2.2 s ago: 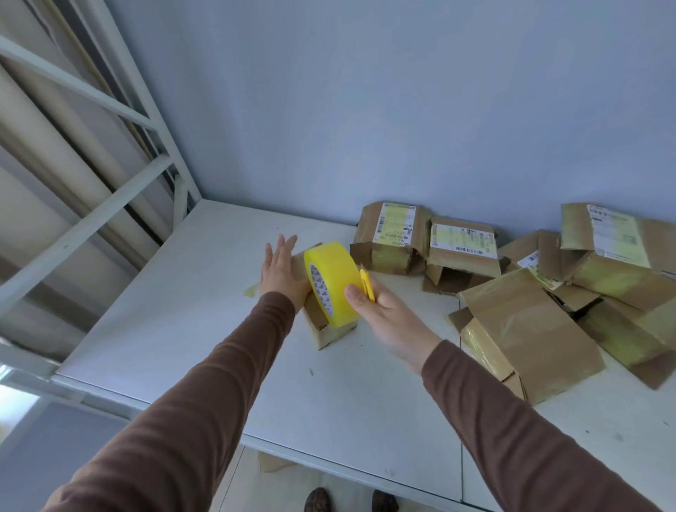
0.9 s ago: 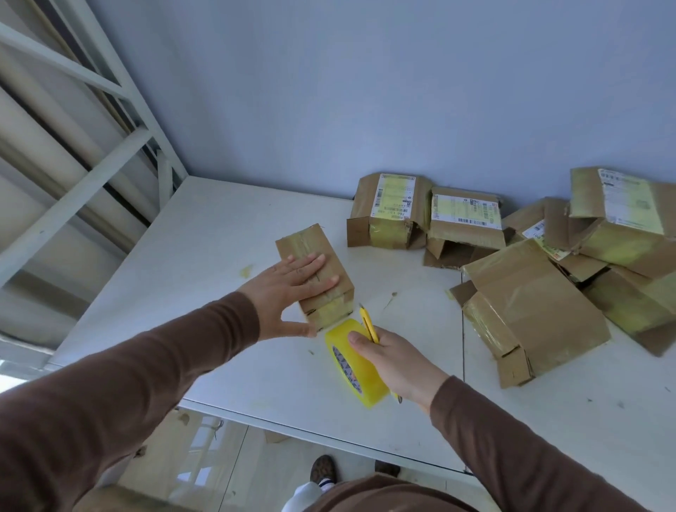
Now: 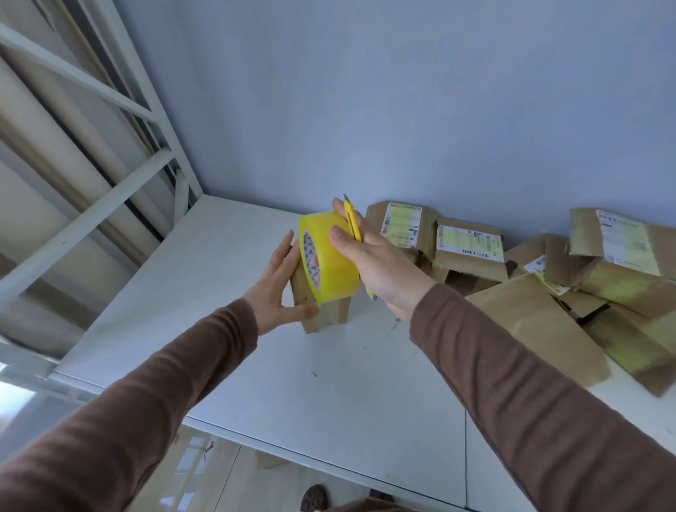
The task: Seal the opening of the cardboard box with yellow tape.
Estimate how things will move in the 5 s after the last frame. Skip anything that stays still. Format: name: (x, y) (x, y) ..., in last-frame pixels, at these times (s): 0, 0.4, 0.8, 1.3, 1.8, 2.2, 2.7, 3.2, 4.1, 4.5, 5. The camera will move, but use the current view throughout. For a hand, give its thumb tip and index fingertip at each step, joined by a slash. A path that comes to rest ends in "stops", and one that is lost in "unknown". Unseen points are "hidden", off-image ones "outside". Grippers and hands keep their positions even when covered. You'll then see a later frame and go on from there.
small taped cardboard box: (320, 299) (324, 278) (326, 282) (334, 285) (328, 282) (328, 282) (328, 282) (301, 269) (307, 268) (307, 268) (302, 257)
yellow tape roll: (327, 257) (340, 365) (333, 363) (317, 381) (325, 380) (326, 378) (316, 368) (302, 381) (360, 357) (361, 367) (361, 367)
slim yellow utility knife: (356, 232) (351, 321) (351, 341) (335, 354) (371, 335) (341, 321) (390, 299) (325, 258) (406, 404) (403, 419) (403, 419)
left hand: (316, 308)/(306, 241) (315, 302)/(324, 246) (331, 254)/(323, 241) (362, 258)/(337, 237) (322, 341)/(323, 337) (321, 342)/(326, 338) (317, 328)/(323, 331) (316, 339)/(321, 335) (388, 390)/(400, 345) (287, 265)/(274, 243) (306, 267)/(289, 243)
right hand: (333, 232)/(335, 203) (332, 322)/(327, 308) (330, 343)/(338, 321) (323, 353)/(337, 330) (350, 341)/(374, 333) (346, 318)/(359, 323) (397, 291)/(413, 301) (334, 260)/(319, 239) (406, 372)/(412, 377) (323, 307)/(338, 278) (336, 263)/(321, 272)

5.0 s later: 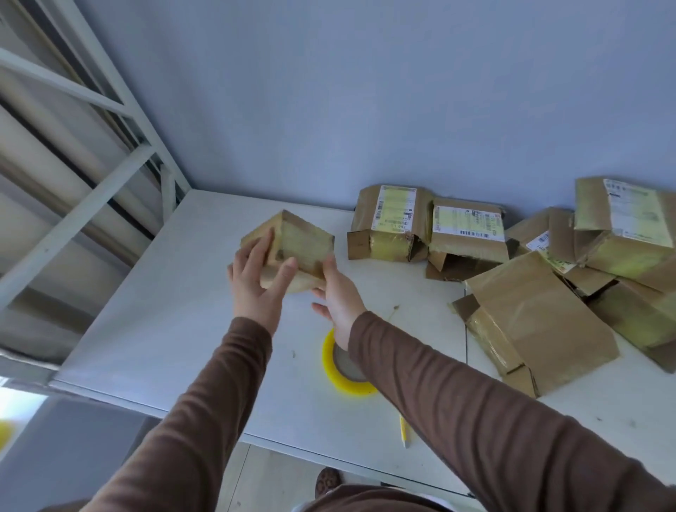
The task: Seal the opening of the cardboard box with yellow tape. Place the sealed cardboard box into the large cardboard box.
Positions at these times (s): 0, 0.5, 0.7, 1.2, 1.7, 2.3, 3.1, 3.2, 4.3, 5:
small taped cardboard box: (289, 249) (296, 272) (290, 272) (290, 265) (298, 273) (239, 280) outside outside outside outside
left hand: (292, 260)/(275, 235) (272, 250)/(269, 227) (288, 262)/(276, 234) (279, 275)/(270, 259) (270, 261)/(271, 250) (202, 298)/(191, 296) outside outside outside outside
right hand: (325, 254)/(311, 263) (310, 245)/(309, 218) (292, 273)/(293, 240) (321, 236)/(320, 235) (316, 253)/(323, 233) (262, 280)/(284, 269) outside outside outside outside

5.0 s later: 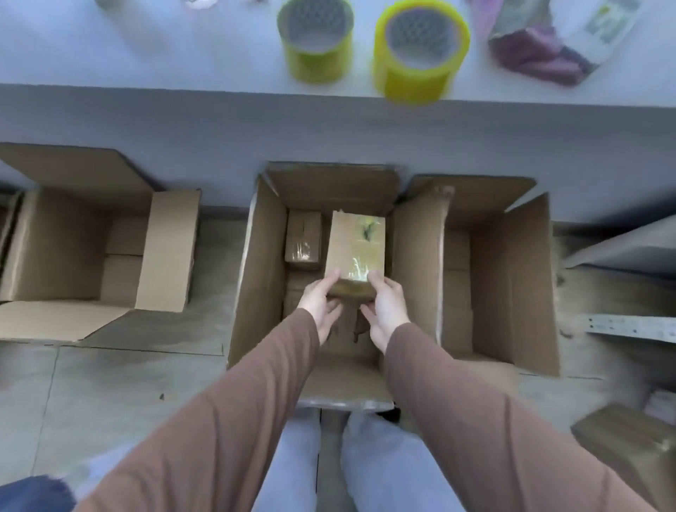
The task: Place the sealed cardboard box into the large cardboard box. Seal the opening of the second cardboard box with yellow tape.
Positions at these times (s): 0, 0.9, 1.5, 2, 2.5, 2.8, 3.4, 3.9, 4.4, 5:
small taped cardboard box: (355, 253) (341, 236) (341, 236) hidden hidden hidden hidden hidden hidden hidden
left hand: (343, 272)/(338, 278) (327, 260)/(325, 268) (489, 214)/(464, 224) unknown
right hand: (368, 270)/(372, 275) (352, 264)/(360, 264) (609, 252)/(564, 241) unknown

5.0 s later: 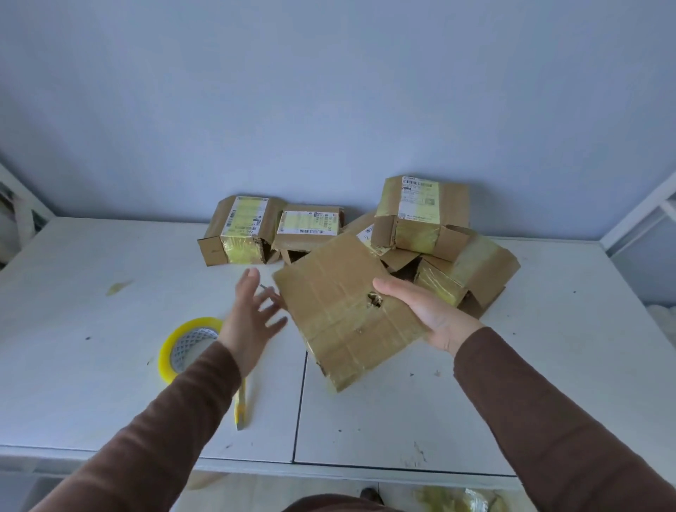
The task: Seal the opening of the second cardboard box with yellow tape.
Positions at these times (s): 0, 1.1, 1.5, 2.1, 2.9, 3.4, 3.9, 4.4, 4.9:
cardboard box with a hole: (349, 309) (320, 323) (338, 327) (335, 331) (330, 329) (333, 329) (332, 331) (334, 331) (344, 330)
left hand: (270, 272)/(269, 270) (264, 315)/(280, 343) (307, 377)/(308, 371) (299, 354)/(299, 336) (288, 315)/(308, 327) (295, 315)/(278, 306) (319, 321)/(314, 311) (341, 301)/(312, 297) (340, 306)/(334, 302)
right hand: (368, 279)/(361, 279) (361, 318)/(351, 314) (378, 310)/(368, 310) (375, 326)/(365, 319) (357, 307)/(357, 313) (369, 305)/(390, 293) (350, 308)/(351, 304) (352, 298)/(340, 302) (357, 300)/(346, 301)

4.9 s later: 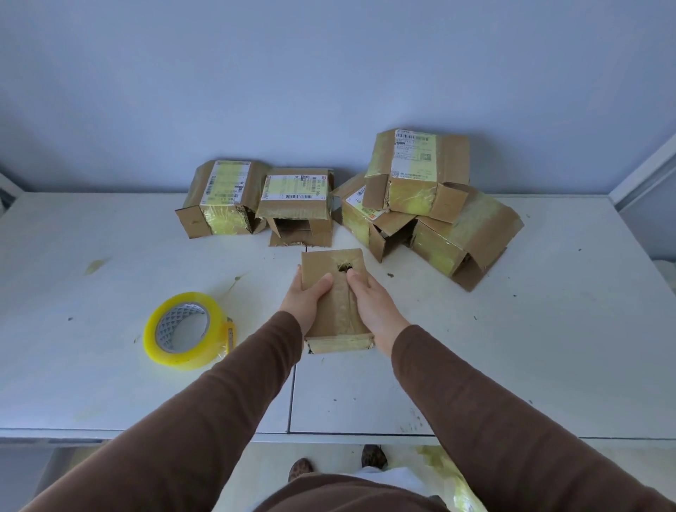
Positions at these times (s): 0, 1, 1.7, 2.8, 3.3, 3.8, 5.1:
yellow tape roll: (185, 329) (183, 325) (228, 368) (343, 404) (359, 415) (356, 403) (315, 390)
slim yellow utility knife: (230, 338) (226, 359) (222, 255) (365, 362) (378, 368) (373, 349) (344, 346)
cardboard box with a hole: (337, 300) (331, 306) (331, 306) (331, 306) (331, 306) (336, 298) (325, 275)
left hand: (331, 275)/(325, 272) (223, 344)/(212, 292) (246, 333)/(239, 329) (351, 228)/(343, 232) (357, 236)/(349, 242) (346, 245)/(349, 250) (381, 273)/(364, 228)
right hand: (349, 268)/(337, 270) (241, 353)/(250, 332) (231, 261)/(245, 265) (347, 351)/(352, 308) (347, 365)/(352, 344) (340, 355)/(348, 348) (322, 346)/(315, 348)

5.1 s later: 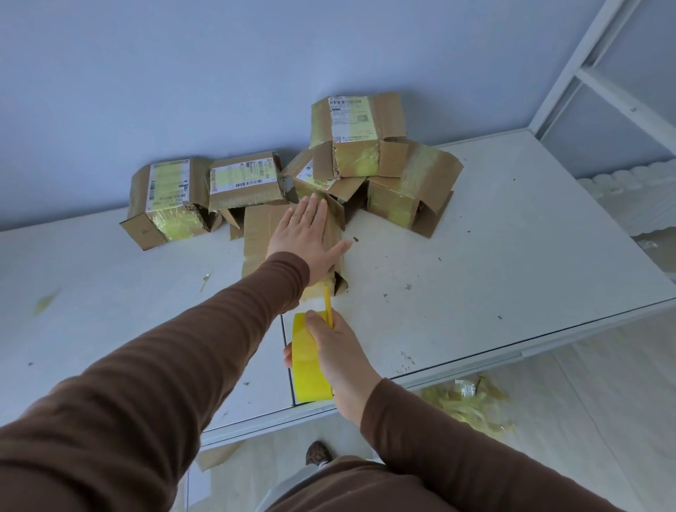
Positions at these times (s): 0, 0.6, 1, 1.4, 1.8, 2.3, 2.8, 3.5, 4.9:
yellow tape roll: (311, 357) (311, 359) (311, 357) (310, 352) (292, 363) (271, 389) (282, 359) (301, 307) (304, 299)
slim yellow utility knife: (327, 306) (349, 291) (327, 294) (351, 303) (324, 271) (319, 279) (288, 273) (340, 298) (339, 285)
cardboard box with a hole: (294, 251) (295, 252) (295, 252) (295, 252) (297, 253) (272, 273) (245, 275) (230, 280) (230, 280)
left hand: (347, 236)/(321, 199) (302, 313)/(305, 319) (304, 312)/(311, 311) (299, 308)/(308, 307) (294, 317)/(302, 315) (286, 344)/(288, 335) (275, 333)/(275, 318) (273, 271)/(273, 269) (282, 250)/(280, 261)
right hand: (307, 315)/(301, 319) (340, 299)/(354, 300) (333, 292)/(351, 301) (360, 295)/(378, 306) (319, 276)/(315, 252) (308, 283)/(301, 264) (281, 296)/(275, 264) (306, 302)/(290, 254) (307, 290)/(290, 252)

